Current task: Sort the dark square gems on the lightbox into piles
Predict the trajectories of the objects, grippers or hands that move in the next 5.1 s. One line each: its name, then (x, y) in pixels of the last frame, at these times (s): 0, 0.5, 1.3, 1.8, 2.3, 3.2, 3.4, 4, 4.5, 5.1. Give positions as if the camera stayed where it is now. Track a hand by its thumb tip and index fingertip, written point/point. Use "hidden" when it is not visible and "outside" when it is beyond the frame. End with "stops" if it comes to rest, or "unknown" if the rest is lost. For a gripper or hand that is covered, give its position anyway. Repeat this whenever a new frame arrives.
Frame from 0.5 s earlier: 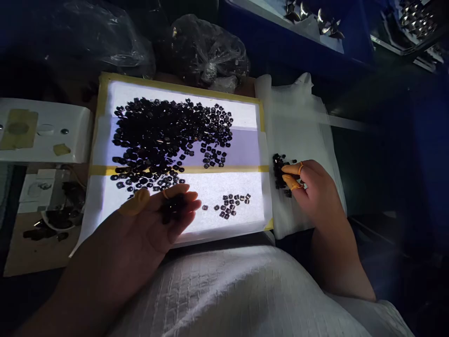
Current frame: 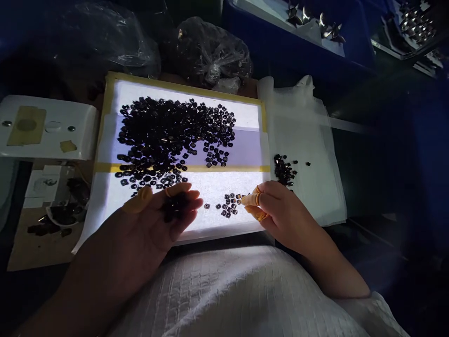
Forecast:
right hand: (253, 206)/(252, 214) (247, 203)/(246, 210) (228, 205)/(227, 210) (277, 180)/(272, 181) (232, 198)/(230, 201) (240, 194)/(235, 201) (280, 175)/(277, 176) (267, 189)/(263, 198) (252, 199)/(250, 205) (272, 189)/(268, 194)

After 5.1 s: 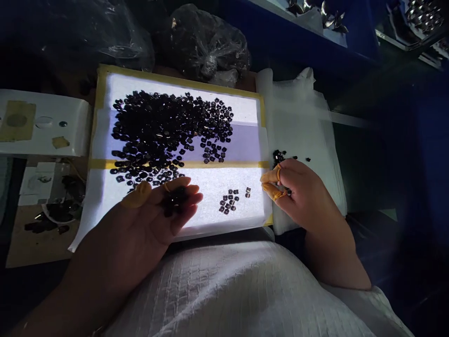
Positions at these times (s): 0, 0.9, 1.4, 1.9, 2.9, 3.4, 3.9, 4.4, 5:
dark square gem: (248, 195) (248, 195) (248, 195) (248, 195) (248, 195) (247, 196) (280, 168) hidden hidden
right hand: (271, 184)/(266, 190) (246, 200)/(240, 210) (285, 177)/(284, 185) (238, 213)/(233, 222) (265, 189)/(254, 192) (258, 196)/(253, 203) (290, 176)/(282, 179) (258, 197)/(255, 207) (249, 193)/(239, 195)

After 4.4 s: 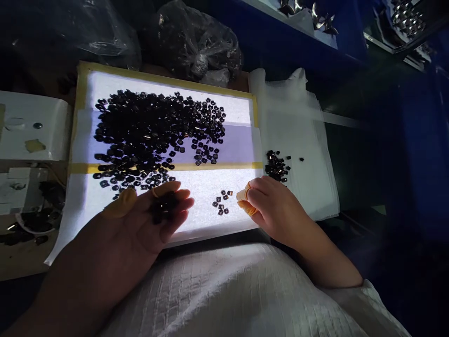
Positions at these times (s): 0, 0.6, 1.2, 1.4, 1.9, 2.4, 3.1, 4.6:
handful of dark square gems: (164, 207) (164, 207) (164, 207) (165, 207) (192, 208) (171, 207) (181, 208) (190, 211)
dark square gem: (230, 193) (230, 193) (230, 193) (230, 193) (210, 205) hidden hidden hidden
left hand: (143, 189)/(166, 186) (142, 190)/(167, 185) (144, 187)/(170, 185) (142, 192)/(170, 187) (174, 186)/(198, 188) (151, 190)/(175, 186) (165, 188)/(191, 188) (177, 191)/(197, 192)
right hand: (252, 198)/(249, 209) (242, 195)/(233, 197) (239, 196)/(229, 200) (239, 195)/(231, 198) (219, 204)/(213, 203) (233, 200)/(224, 206) (235, 202)/(228, 207) (213, 206)/(204, 206)

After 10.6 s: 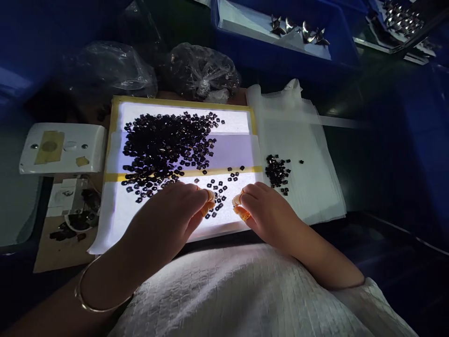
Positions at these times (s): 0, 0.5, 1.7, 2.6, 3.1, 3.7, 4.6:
left hand: (206, 205)/(207, 207) (211, 208)/(215, 212) (214, 207)/(217, 209) unknown
right hand: (242, 209)/(238, 212) (246, 209)/(238, 203) (221, 209)/(209, 210) (248, 179)/(239, 174) (226, 201)/(220, 199) (238, 199)/(231, 204) (228, 212)/(227, 211)

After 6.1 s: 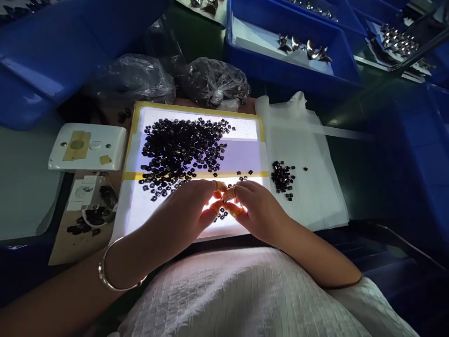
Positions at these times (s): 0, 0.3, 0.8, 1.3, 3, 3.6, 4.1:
dark square gem: (224, 199) (228, 195) (242, 203) (242, 203) hidden hidden hidden
left hand: (219, 202)/(223, 194) (215, 202)/(223, 195) (210, 209)/(209, 216) (210, 203)/(209, 209) (121, 129)/(93, 148) (206, 218)/(212, 217) (205, 217)/(202, 223)
right hand: (227, 203)/(227, 205) (233, 200)/(232, 206) (256, 198)/(251, 203) (265, 201)/(259, 206) (236, 213)/(231, 214) (242, 215)/(233, 221) (231, 214)/(226, 217)

